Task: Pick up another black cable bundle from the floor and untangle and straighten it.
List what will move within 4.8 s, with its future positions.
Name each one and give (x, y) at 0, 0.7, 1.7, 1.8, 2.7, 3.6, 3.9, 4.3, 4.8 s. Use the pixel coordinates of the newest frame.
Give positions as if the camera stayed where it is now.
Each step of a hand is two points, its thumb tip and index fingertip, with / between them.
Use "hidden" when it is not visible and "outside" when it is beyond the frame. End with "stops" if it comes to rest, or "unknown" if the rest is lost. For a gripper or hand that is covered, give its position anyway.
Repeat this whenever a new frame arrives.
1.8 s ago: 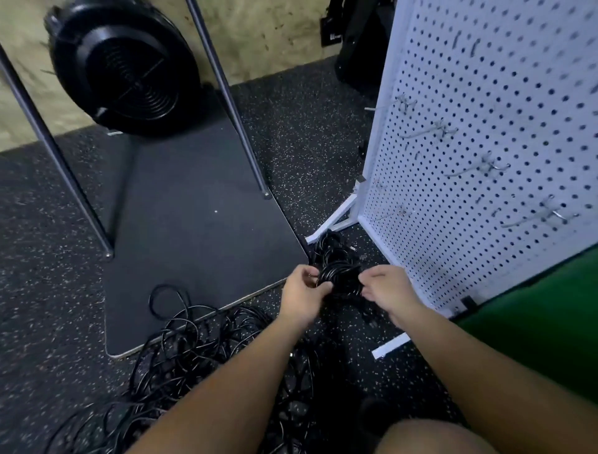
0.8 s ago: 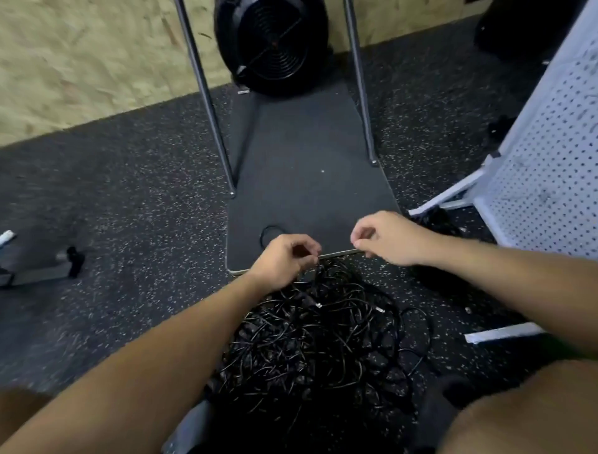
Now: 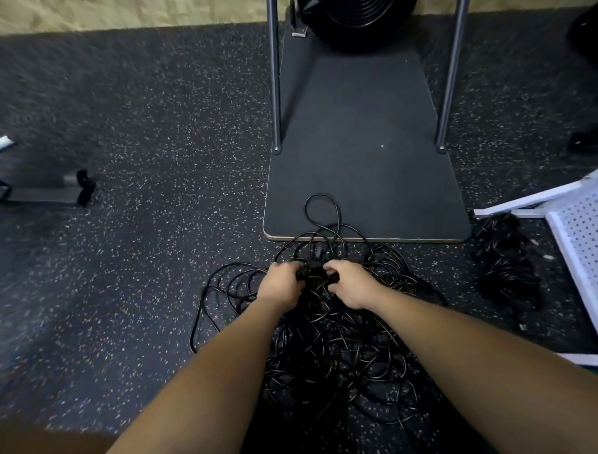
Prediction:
black cable with plugs: (316, 272) (345, 175) (398, 90) (392, 79) (416, 129) (407, 142) (390, 164) (379, 144) (404, 181)
left hand: (301, 283)/(305, 267) (309, 195)/(311, 203) (420, 88)/(420, 123) (419, 45)/(421, 85) (400, 195)/(387, 192) (360, 145)/(371, 126) (356, 177)/(342, 149) (354, 175)/(362, 165) (368, 134)/(389, 117)
right hand: (330, 291)/(325, 269) (377, 182)/(380, 192) (445, 140)/(447, 75) (420, 190)/(411, 155) outside/(498, 26) (472, 55)/(450, 82) (497, 27)/(480, 38) (474, 41)/(453, 59) (412, 145)/(406, 163)

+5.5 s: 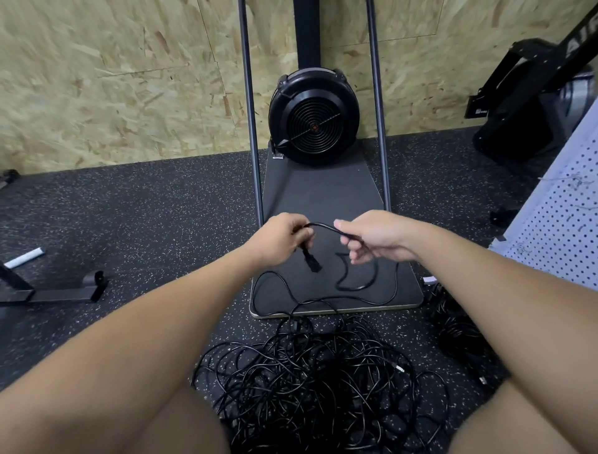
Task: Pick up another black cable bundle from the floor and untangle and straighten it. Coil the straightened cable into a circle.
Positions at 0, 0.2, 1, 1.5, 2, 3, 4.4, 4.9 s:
black cable with plugs: (341, 243) (342, 243) (326, 255) (340, 243) (347, 227) (334, 211) (327, 232) (323, 210)
left hand: (308, 232)/(305, 245) (298, 221)/(297, 234) (319, 192)/(327, 192) (303, 203)/(299, 186) (306, 201)/(302, 188) (323, 187)/(318, 209) (309, 208)/(306, 215) (318, 202)/(319, 218)
right hand: (333, 223)/(340, 244) (355, 226)/(358, 227) (323, 267)/(338, 274) (351, 256)/(353, 250) (366, 227)/(376, 236) (344, 255)/(347, 242) (344, 240)/(352, 238) (349, 219)/(357, 208)

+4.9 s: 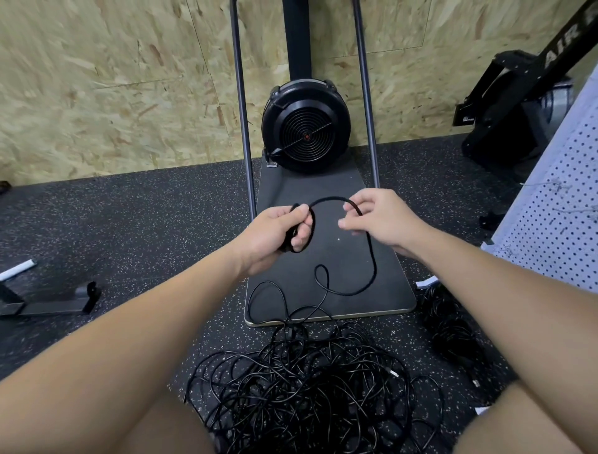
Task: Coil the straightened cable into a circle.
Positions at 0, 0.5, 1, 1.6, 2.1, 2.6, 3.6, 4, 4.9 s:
black cable with plugs: (313, 217) (303, 212) (307, 242) (310, 239) (285, 215) (285, 215) (300, 232) (300, 233) (287, 222)
left hand: (308, 210)/(309, 225) (293, 198)/(297, 207) (316, 212)/(305, 227) (325, 255)/(305, 253) (291, 222)/(280, 229) (288, 207)/(278, 219) (312, 219)/(305, 237) (312, 225)/(317, 235) (292, 197)/(292, 208)
right hand: (339, 226)/(347, 215) (358, 218)/(363, 233) (320, 268)/(323, 266) (338, 241)/(349, 232) (339, 218)/(343, 218) (361, 228)/(365, 241) (309, 252)/(323, 231) (321, 233)/(328, 240) (350, 223)/(362, 237)

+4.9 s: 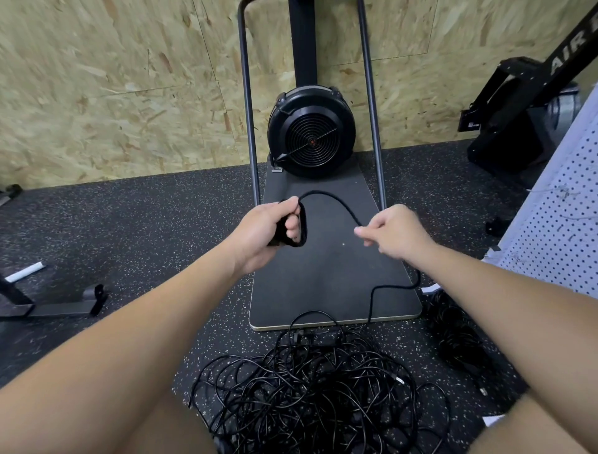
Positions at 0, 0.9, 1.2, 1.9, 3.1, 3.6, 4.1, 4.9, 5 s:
black cable with plugs: (293, 227) (309, 235) (312, 233) (279, 214) (311, 245) (302, 231) (305, 225) (331, 256) (332, 251)
left hand: (299, 203)/(299, 214) (323, 224)/(312, 238) (317, 210)/(313, 226) (276, 199)/(274, 206) (324, 234)/(316, 244) (303, 209)/(297, 219) (313, 224)/(316, 224) (332, 256)/(322, 260) (330, 247)/(320, 247)
right hand: (356, 228)/(368, 242) (348, 257)/(344, 244) (350, 237)/(353, 244) (349, 240)/(354, 253) (351, 224)/(361, 228) (360, 264)/(361, 257) (337, 263)/(350, 267) (318, 225)/(322, 240) (320, 222)/(329, 238)

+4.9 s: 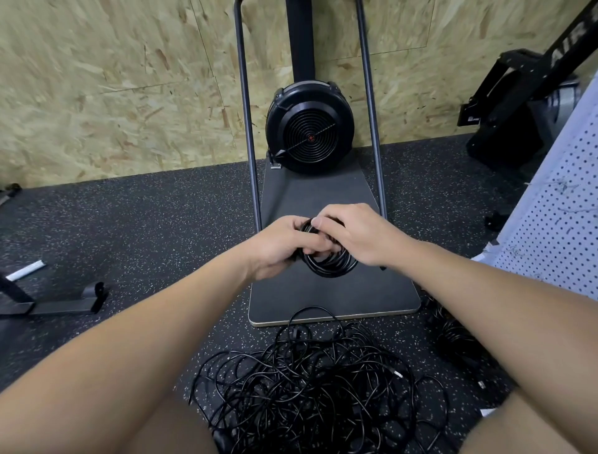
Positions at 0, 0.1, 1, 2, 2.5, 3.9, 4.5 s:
black cable with plugs: (328, 251) (329, 246) (319, 239) (325, 261) (329, 249) (326, 253) (329, 249)
left hand: (329, 250)/(319, 254) (327, 242)/(317, 242) (302, 195)/(307, 233) (329, 215)/(322, 229) (326, 199)/(323, 222) (320, 209)/(300, 233) (319, 250)/(322, 238)
right hand: (314, 220)/(318, 235) (316, 217)/(326, 233) (320, 211)/(324, 221) (349, 251)/(354, 252) (340, 235)/(331, 237) (337, 267)/(330, 250) (346, 234)/(346, 229)

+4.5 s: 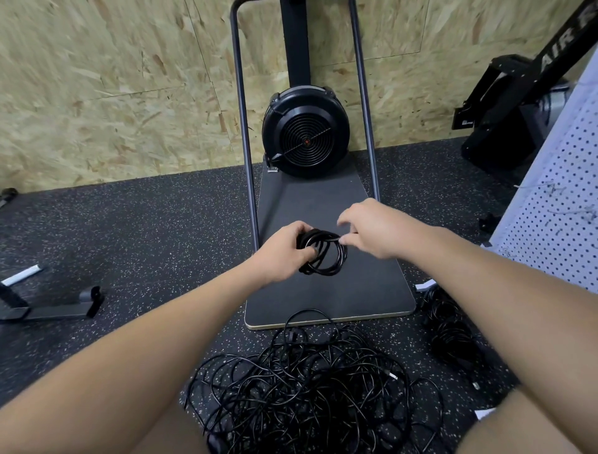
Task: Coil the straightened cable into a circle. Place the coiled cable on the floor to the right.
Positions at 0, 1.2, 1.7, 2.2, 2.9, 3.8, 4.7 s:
black cable with plugs: (322, 252) (322, 242) (326, 247) (327, 244) (320, 258) (323, 238) (386, 219)
left hand: (312, 252)/(315, 241) (321, 230)/(309, 230) (321, 234)/(312, 235) (319, 232)/(328, 210) (316, 246)/(322, 237) (319, 222)/(321, 218) (366, 221)/(373, 209)
right hand: (339, 236)/(339, 232) (333, 227)/(331, 233) (345, 219)/(347, 230) (328, 235)/(319, 242) (337, 257)/(341, 260) (326, 235)/(322, 239) (392, 218)/(386, 212)

